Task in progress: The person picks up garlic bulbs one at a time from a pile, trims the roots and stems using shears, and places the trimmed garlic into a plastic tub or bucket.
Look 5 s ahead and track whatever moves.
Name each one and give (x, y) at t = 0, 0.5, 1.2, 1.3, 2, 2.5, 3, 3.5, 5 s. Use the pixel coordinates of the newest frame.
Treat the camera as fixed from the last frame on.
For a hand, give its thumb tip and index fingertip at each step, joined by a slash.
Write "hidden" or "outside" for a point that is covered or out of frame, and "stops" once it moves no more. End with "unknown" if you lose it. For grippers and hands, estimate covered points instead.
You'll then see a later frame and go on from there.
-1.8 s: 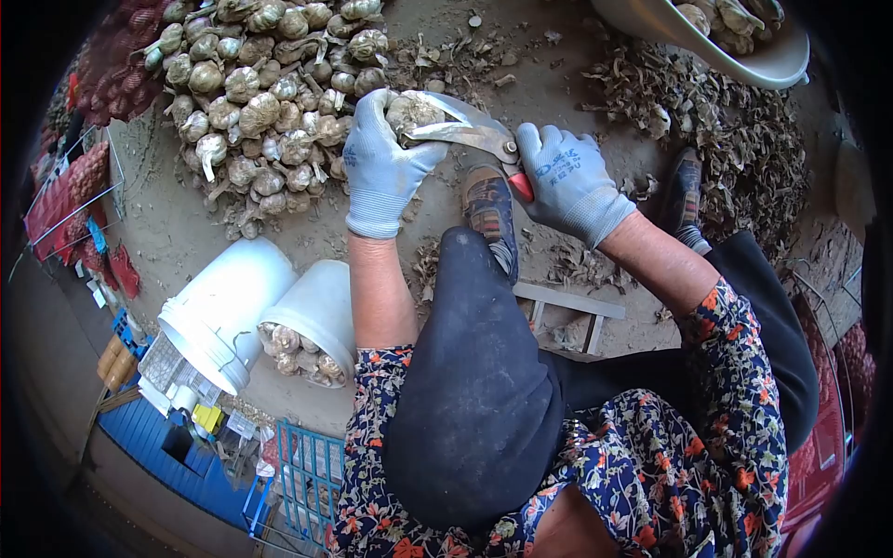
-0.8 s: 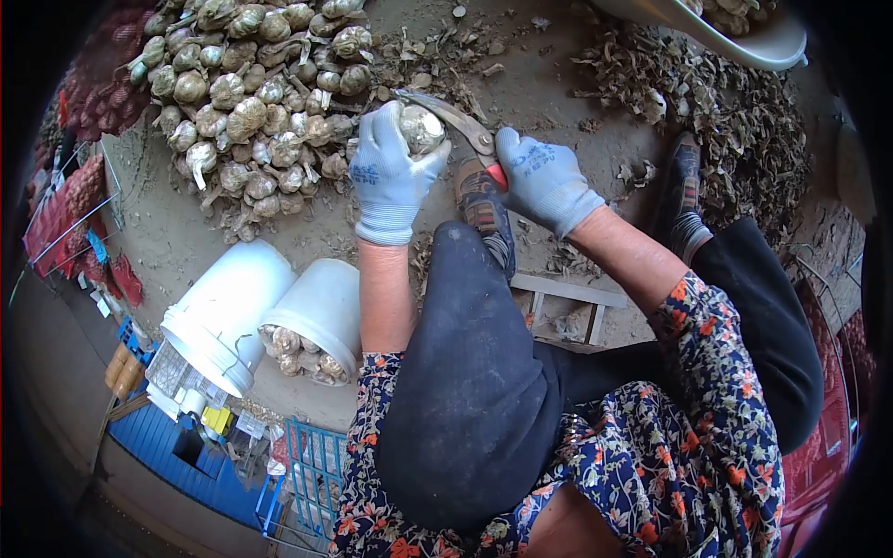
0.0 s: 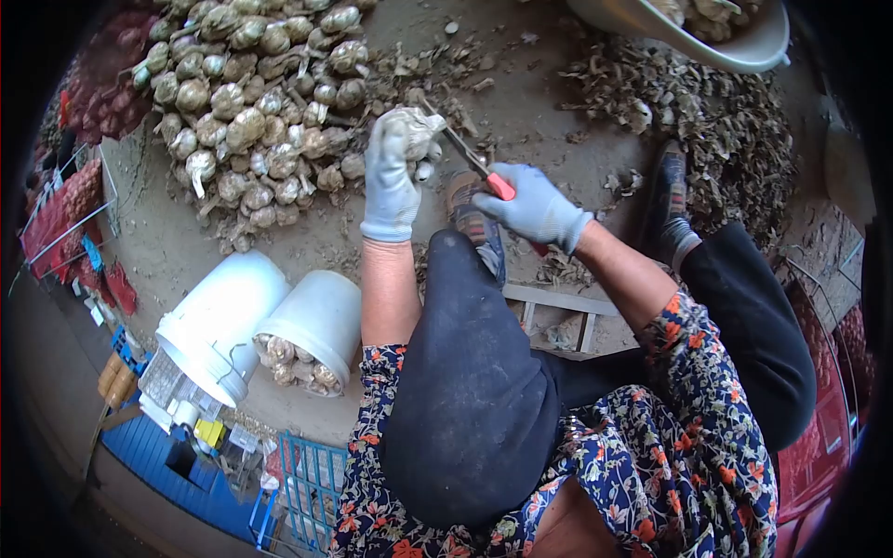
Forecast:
red-handled shears: (481, 169) (531, 142) (493, 134) (480, 133) (513, 118) (495, 124) (506, 122) (468, 148) (532, 126)
garlic bulb: (349, 57) (349, 57) (376, 74) (384, 84) (451, 126) (474, 149) (402, 124) (387, 128) hidden
left hand: (393, 122)/(418, 115) (493, 18)/(485, 15) (403, 79)/(357, 66) (414, 91)/(361, 80) (437, 111)/(454, 111) (396, 127)/(378, 134) (440, 149)/(414, 104) (440, 146)/(368, 104) (360, 19)/(319, 19)
right hand: (472, 208)/(487, 193) (515, 164)/(521, 177) (497, 167)/(511, 148) (483, 164)/(497, 136) (477, 133)/(478, 141) (462, 171)/(495, 125) (495, 162)/(497, 137) (486, 193)/(493, 138) (523, 151)/(532, 130)

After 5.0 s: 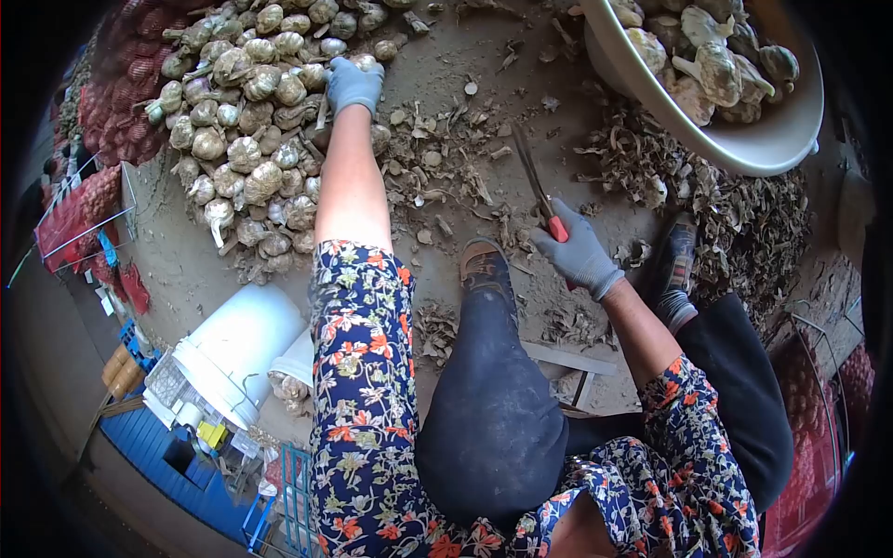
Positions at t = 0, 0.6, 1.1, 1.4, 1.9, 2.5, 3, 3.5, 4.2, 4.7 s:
red-handled shears: (546, 206) (500, 183) (514, 230) (504, 227) (505, 239) (530, 315) (530, 370) (545, 372) (530, 354) (553, 399)
garlic bulb: (361, 66) (420, 164) (441, 193) (446, 210) (444, 217) (443, 391) (460, 477) (484, 457) (494, 435) (454, 474)
left hand: (378, 68)/(337, 65) (450, 183)/(406, 131) (456, 201)/(416, 166) (458, 223)/(428, 192) (467, 237)/(440, 190) (463, 374)/(447, 295) (455, 433)/(465, 366) (476, 406)/(479, 340) (489, 381)/(486, 332) (427, 384)/(379, 308)
right hand: (535, 234)/(546, 208) (520, 228)/(533, 186) (520, 259)/(535, 249) (517, 257)/(531, 238) (523, 270)/(533, 242) (552, 345)/(569, 309) (536, 402)/(555, 381) (555, 397)/(582, 372) (533, 386)/(558, 367) (531, 429)/(550, 400)

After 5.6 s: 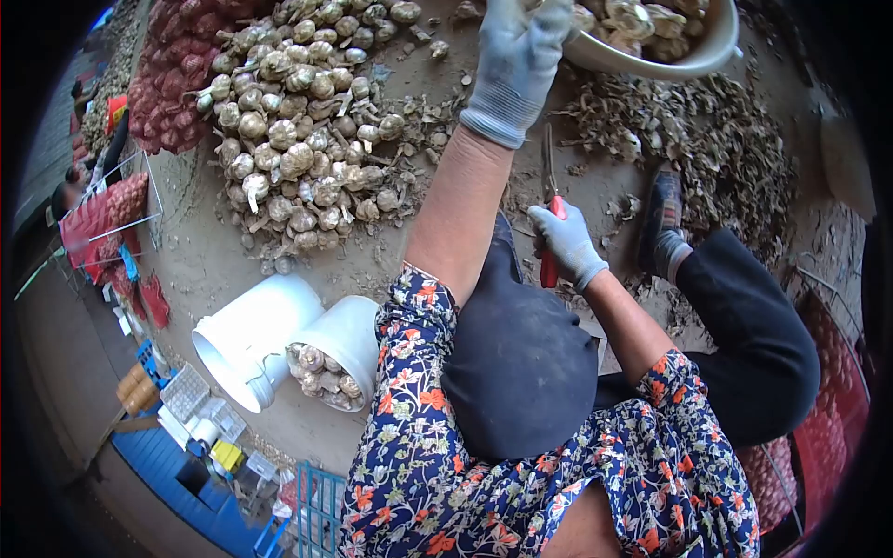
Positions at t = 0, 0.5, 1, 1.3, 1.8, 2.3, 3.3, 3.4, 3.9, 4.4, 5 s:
red-handled shears: (553, 193) (505, 185) (469, 180) (476, 187) (482, 187) (485, 210) (531, 174) (529, 179) (466, 171) (470, 189) (479, 189)
garlic bulb: (392, 126) (395, 127) (406, 154) (415, 157) (428, 166) (404, 157) hidden hidden hidden hidden hidden
garlic bulb: hidden hidden hidden hidden hidden hidden hidden (381, 134) (394, 154) (404, 166) (436, 178)
left hand: (567, 2)/outside (399, 145)/(392, 113) (431, 175)/(395, 136) (434, 172)/(412, 140) (449, 182)/(423, 153) (391, 170)/(391, 136) (404, 114)/(400, 103) (391, 142)/(386, 130) (413, 169)/(394, 142) (423, 183)/(403, 152) (450, 189)/(434, 158)
right hand: (530, 211)/(539, 222) (501, 207)/(517, 205) (488, 215)/(498, 182) (496, 224)/(506, 198) (495, 218)/(506, 193) (478, 242)/(482, 235) (516, 198)/(524, 203) (519, 203)/(527, 207) (489, 200)/(490, 165) (485, 220)/(497, 193) (489, 217)/(504, 194)

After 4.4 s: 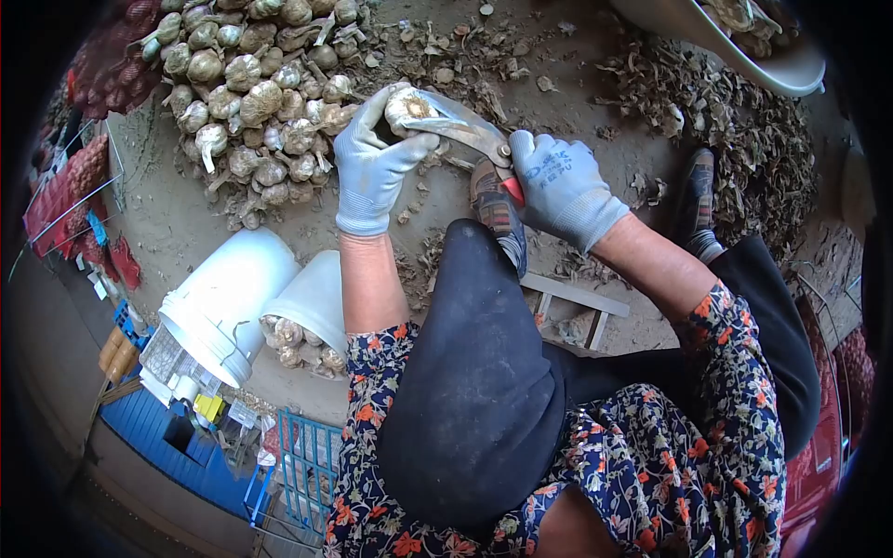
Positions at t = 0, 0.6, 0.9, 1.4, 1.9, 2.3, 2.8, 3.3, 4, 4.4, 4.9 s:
red-handled shears: (493, 145) (504, 145) (533, 170) (557, 156) (560, 156) (524, 158) (486, 152) (503, 154) (494, 164) (496, 175) (544, 153)
garlic bulb: (410, 112) (453, 128) (432, 122) (567, 15) hidden hidden hidden hidden hidden hidden hidden
garlic bulb: hidden hidden hidden hidden (331, 119) (330, 118) (389, 125) (402, 119) (402, 118) (440, 128) (454, 169)
left hand: (438, 137)/(409, 91) (472, 146)/(450, 102) (428, 140)/(426, 96) (591, 22)/outside (376, 122)/(371, 106) (335, 135)/(315, 107) (425, 145)/(381, 99) (428, 137)/(385, 92) (432, 124)/(373, 100) (458, 138)/(417, 101) (466, 199)/(454, 128)
right hand: (510, 187)/(527, 154) (515, 182)/(533, 155) (517, 208)/(528, 183) (536, 175)/(550, 192) (548, 185)/(557, 187) (523, 192)/(538, 188) (510, 198)/(524, 155) (516, 195)/(534, 168) (507, 213)/(528, 181) (495, 207)/(512, 190) (579, 170)/(578, 130)

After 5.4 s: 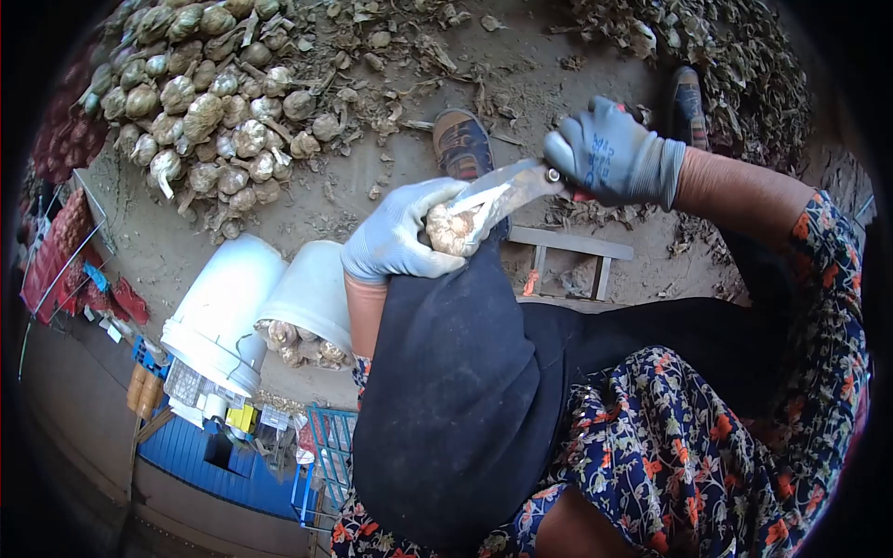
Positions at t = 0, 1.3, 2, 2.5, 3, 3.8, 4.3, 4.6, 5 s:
red-handled shears: (530, 179) (481, 159) (533, 94) (482, 134) (428, 130) (427, 131) (455, 140) (502, 115) (523, 93)
garlic bulb: (453, 227) (366, 130) hidden hidden hidden hidden hidden hidden hidden
garlic bulb: (326, 126) (326, 126) (326, 126) (325, 129) (344, 131) (349, 129) (342, 131) (386, 48) hidden
left hand: (460, 267)/(474, 197) (393, 158)/(342, 108) (398, 62)/(397, 55) (342, 131)/(323, 120) (366, 146)/(335, 113) (379, 130)/(334, 107) (361, 131)/(337, 119) (424, 44)/(397, 36) (264, 91)/(288, 107)
right hand: (576, 188)/(564, 149) (476, 211)/(493, 180) (514, 127)/(527, 127) (493, 167)/(501, 144) (459, 167)/(466, 127) (459, 171)/(470, 136) (461, 180)/(478, 137) (481, 146)/(500, 138) (506, 118)/(528, 119)

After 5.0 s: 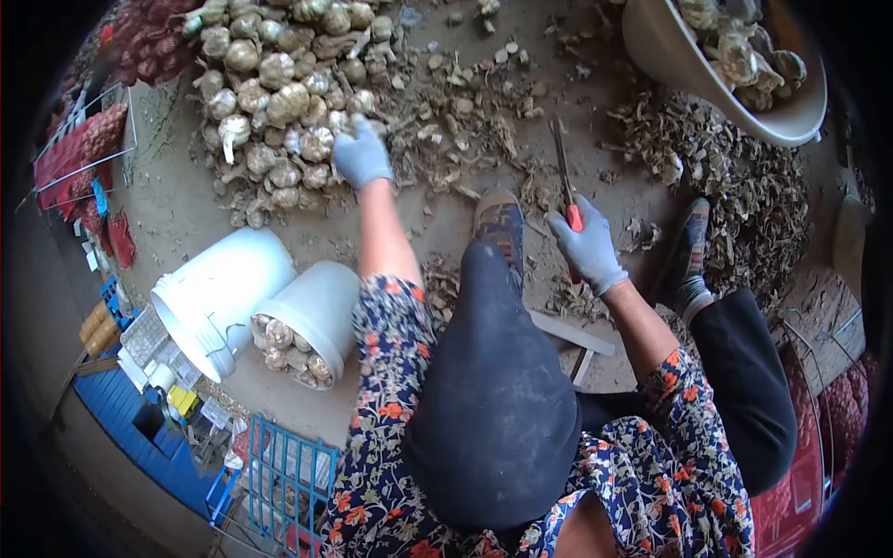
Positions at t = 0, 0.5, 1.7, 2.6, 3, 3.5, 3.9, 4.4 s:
red-handled shears: (569, 195) (505, 217) (538, 193) (593, 199) (605, 191) (575, 202) (548, 161) (574, 155)
garlic bulb: (371, 131) (408, 135) (470, 180) hidden hidden hidden hidden hidden
left hand: (359, 109)/(370, 132) (406, 135)/(401, 123) (499, 217)/(481, 160) (530, 111)/(484, 77) (513, 47)/(489, 25) outside outside outside
right hand: (551, 213)/(566, 217) (503, 250)/(521, 241) (561, 223)/(572, 189) (584, 221)/(597, 214) (589, 206)/(601, 204) (563, 207)/(577, 200) (543, 179)/(555, 173) (561, 169)/(568, 168)

